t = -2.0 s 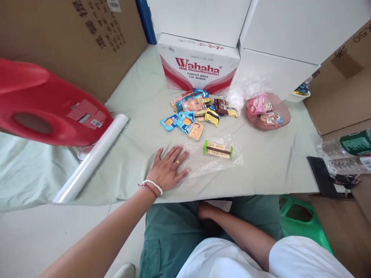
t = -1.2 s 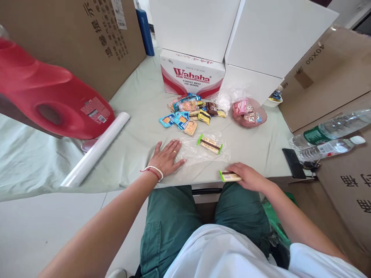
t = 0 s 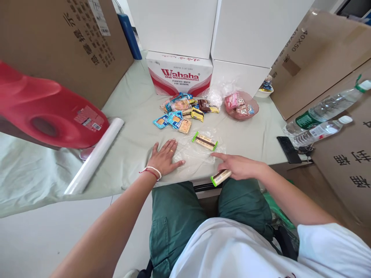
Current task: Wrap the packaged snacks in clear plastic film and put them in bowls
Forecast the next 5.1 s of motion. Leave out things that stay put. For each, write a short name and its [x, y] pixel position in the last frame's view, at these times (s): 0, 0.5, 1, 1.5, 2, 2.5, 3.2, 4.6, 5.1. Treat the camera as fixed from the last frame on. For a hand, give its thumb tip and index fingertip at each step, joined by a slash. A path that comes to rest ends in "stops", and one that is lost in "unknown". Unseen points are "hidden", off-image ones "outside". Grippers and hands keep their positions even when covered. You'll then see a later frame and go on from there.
green-ended wafer packet: [205, 142] [205, 142] [203, 140] [212, 145] [212, 144] [203, 152] [206, 151] [207, 150] [209, 150]
green-ended wafer packet: [221, 177] [238, 196] hidden hidden hidden hidden hidden hidden hidden
clear plastic film sheet: [200, 151] [200, 151] [198, 157] [208, 160] [206, 160] [205, 162] [205, 162] [206, 150] [207, 148]
left hand: [183, 160]/[178, 142] [184, 161]/[178, 142] [171, 154]/[173, 143] [184, 156]/[182, 145] [184, 161]/[182, 147] [183, 161]/[187, 151] [182, 160]/[185, 151] [180, 165]/[186, 164] [200, 151]/[203, 143]
right hand: [230, 174]/[221, 175] [246, 195]/[241, 192] [202, 146]/[205, 137] [216, 150]/[213, 142] [219, 151]/[214, 141] [210, 156]/[204, 148] [213, 158]/[208, 143] [217, 132]/[210, 129] [195, 128]/[198, 131]

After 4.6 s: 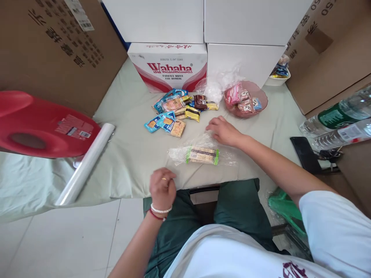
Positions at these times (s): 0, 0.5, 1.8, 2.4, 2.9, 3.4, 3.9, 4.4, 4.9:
green-ended wafer packet: [202, 156] [204, 156] [200, 155] [203, 157] [199, 155] [196, 155] [199, 150] [198, 171] [229, 123]
clear plastic film sheet: [202, 154] [202, 151] [208, 159] [211, 160] [201, 157] [196, 157] [199, 152] [200, 173] [230, 125]
left hand: [168, 176]/[175, 175] [193, 158]/[197, 148] [185, 151]/[182, 152] [207, 168]/[208, 154] [206, 169]/[207, 155] [174, 191]/[179, 191] [176, 184]/[180, 180] [204, 173]/[199, 166] [165, 174]/[166, 168]
right hand: [214, 135]/[206, 131] [189, 131]/[193, 133] [199, 164]/[190, 161] [225, 157]/[228, 152] [202, 148]/[201, 148] [191, 163]/[194, 151] [196, 150]/[198, 151] [200, 169]/[199, 170] unknown

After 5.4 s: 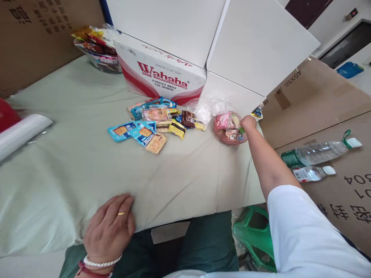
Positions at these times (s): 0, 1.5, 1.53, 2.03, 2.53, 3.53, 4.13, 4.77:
clear plastic film sheet: hidden [216, 136] [217, 136] [208, 136] [208, 136] [207, 133] [196, 147] [178, 178]
crumpled clear plastic film: [213, 107] [228, 154] [229, 154] [231, 155] hidden hidden [214, 110] [214, 110]
left hand: [128, 208]/[137, 195] [108, 185]/[100, 169] [107, 184]/[98, 169] [106, 181]/[87, 174] [104, 185]/[92, 176] [101, 193]/[96, 179] [91, 200]/[90, 195] [175, 177]/[166, 173]
right hand: [244, 117]/[242, 120] [226, 144]/[225, 145] [227, 142]/[225, 143] [227, 138]/[223, 142] unknown

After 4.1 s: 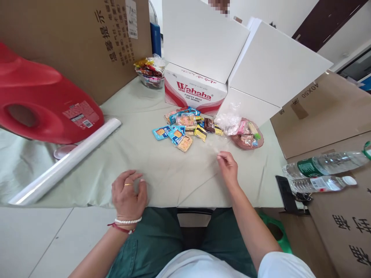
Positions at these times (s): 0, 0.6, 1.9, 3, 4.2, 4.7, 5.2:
clear plastic film sheet: [217, 147] [202, 172] hidden [200, 168] [202, 162] stops
crumpled clear plastic film: [231, 116] [231, 116] [231, 116] [231, 116] hidden [272, 126] hidden
clear bowl of assorted snacks: [151, 73] [151, 73] [149, 80] [141, 93] stops
left hand: [145, 178]/[143, 175] [201, 169]/[193, 166] [153, 95]/[154, 88] [179, 161]/[178, 162] unknown
right hand: [219, 155]/[218, 156] [221, 184]/[220, 182] unknown

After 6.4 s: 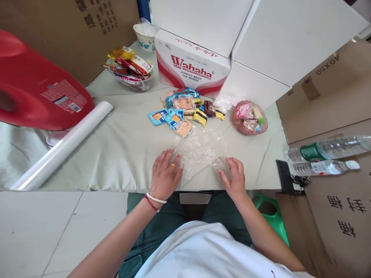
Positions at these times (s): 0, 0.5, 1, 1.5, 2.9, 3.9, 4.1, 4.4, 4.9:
clear plastic film sheet: [202, 153] [199, 156] [198, 159] [196, 164] [200, 167] [197, 169] stops
small tan cracker packet: [184, 129] [184, 129] [184, 129] [184, 129] [184, 129] [184, 129] [183, 129] [201, 129] [200, 148]
left hand: [180, 166]/[182, 156] [177, 160]/[180, 152] [172, 165]/[170, 165] [157, 184]/[162, 172] [175, 156]/[179, 157] [171, 165]/[173, 161] [172, 166]/[175, 155] [175, 167]/[176, 154] [177, 168]/[177, 153]
right hand: [220, 169]/[222, 157] [215, 185]/[208, 187] [207, 163]/[200, 161] [180, 169]/[176, 153] [191, 170]/[178, 169] [209, 143]/[201, 141] [190, 129]/[178, 121] [197, 137]/[200, 126] [192, 155]/[196, 143]

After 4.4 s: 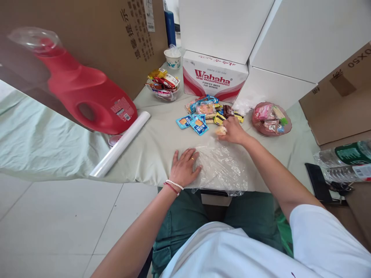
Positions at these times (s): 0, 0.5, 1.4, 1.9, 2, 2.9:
clear plastic film sheet: [220, 167] [220, 167] [220, 167] [222, 164] [223, 160] [220, 154]
small tan cracker packet: [221, 131] [222, 148] [217, 158] stops
left hand: [200, 165]/[200, 154] [201, 166]/[201, 153] [191, 167]/[196, 157] [195, 176]/[198, 176] [197, 163]/[197, 166] [211, 167]/[219, 160]
right hand: [219, 138]/[221, 128] [215, 154]/[217, 143] [222, 165]/[219, 154] [236, 182]/[229, 181] [236, 170]/[229, 171] [217, 149]/[213, 146]

